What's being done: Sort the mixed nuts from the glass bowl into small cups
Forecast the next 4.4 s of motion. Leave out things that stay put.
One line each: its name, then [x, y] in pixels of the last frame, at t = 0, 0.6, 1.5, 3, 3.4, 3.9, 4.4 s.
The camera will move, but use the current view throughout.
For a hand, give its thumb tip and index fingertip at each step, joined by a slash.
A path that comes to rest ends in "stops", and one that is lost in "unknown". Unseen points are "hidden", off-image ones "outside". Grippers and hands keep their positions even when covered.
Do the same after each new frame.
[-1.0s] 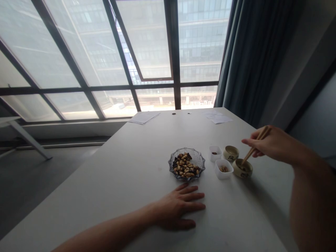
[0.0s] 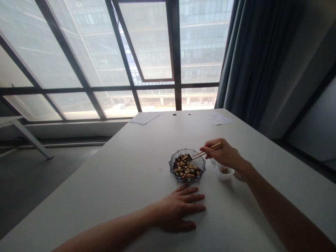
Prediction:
pair of wooden chopsticks: [207, 151] [210, 149] [217, 145] [218, 143] [203, 154] [215, 146] [228, 141]
right hand: [199, 149]/[203, 154] [201, 145]/[207, 152] [209, 143]/[213, 151] [210, 141]/[213, 148] [196, 152]/[202, 159] [207, 143]/[215, 153] [216, 137]/[223, 147]

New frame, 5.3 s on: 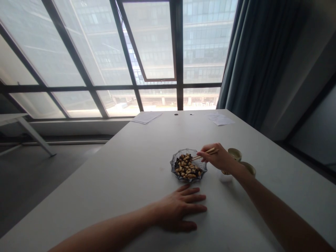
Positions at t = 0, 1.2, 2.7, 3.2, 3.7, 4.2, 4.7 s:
pair of wooden chopsticks: [205, 154] [266, 147] [243, 140] [232, 143] [208, 151] [207, 152] [250, 148]
right hand: [196, 153]/[200, 159] [247, 142]/[252, 147] [230, 133]/[235, 143] [221, 138]/[228, 146] [202, 149]/[204, 156] [200, 149]/[206, 158] [236, 144]/[241, 152]

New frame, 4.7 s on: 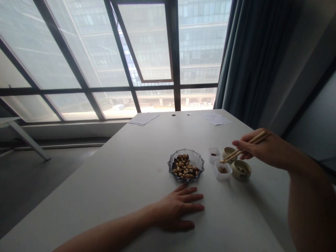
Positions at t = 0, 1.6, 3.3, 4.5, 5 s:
pair of wooden chopsticks: [245, 147] hidden hidden [225, 139] [230, 138]

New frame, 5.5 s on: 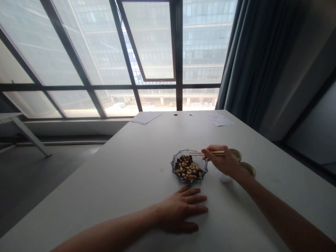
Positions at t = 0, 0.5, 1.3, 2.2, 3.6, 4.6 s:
pair of wooden chopsticks: [207, 153] [205, 163] [243, 161] [209, 169] [206, 167] [207, 170]
right hand: [202, 151]/[205, 158] [201, 163]/[203, 169] [241, 155]/[237, 159] [208, 167]/[206, 170] [204, 164]/[202, 169] [206, 168]/[203, 174]

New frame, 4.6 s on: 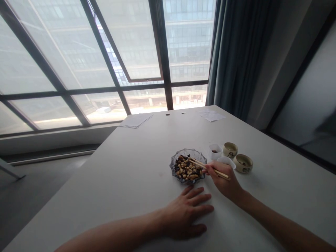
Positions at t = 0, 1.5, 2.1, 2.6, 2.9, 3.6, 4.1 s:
pair of wooden chopsticks: [208, 168] [262, 158] [210, 162] [209, 165] [208, 167] [209, 168] [242, 154]
right hand: [207, 166]/[205, 173] [263, 154]/[260, 154] [208, 161]/[207, 166] [207, 164]/[206, 170] [208, 166]/[207, 172] [208, 166]/[205, 172] [238, 147]/[236, 152]

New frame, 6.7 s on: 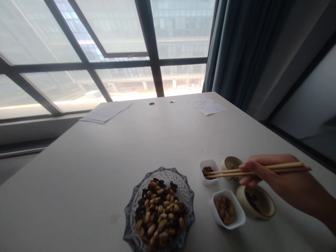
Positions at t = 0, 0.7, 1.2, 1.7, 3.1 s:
pair of wooden chopsticks: [256, 171] [326, 204] outside [211, 224] outside

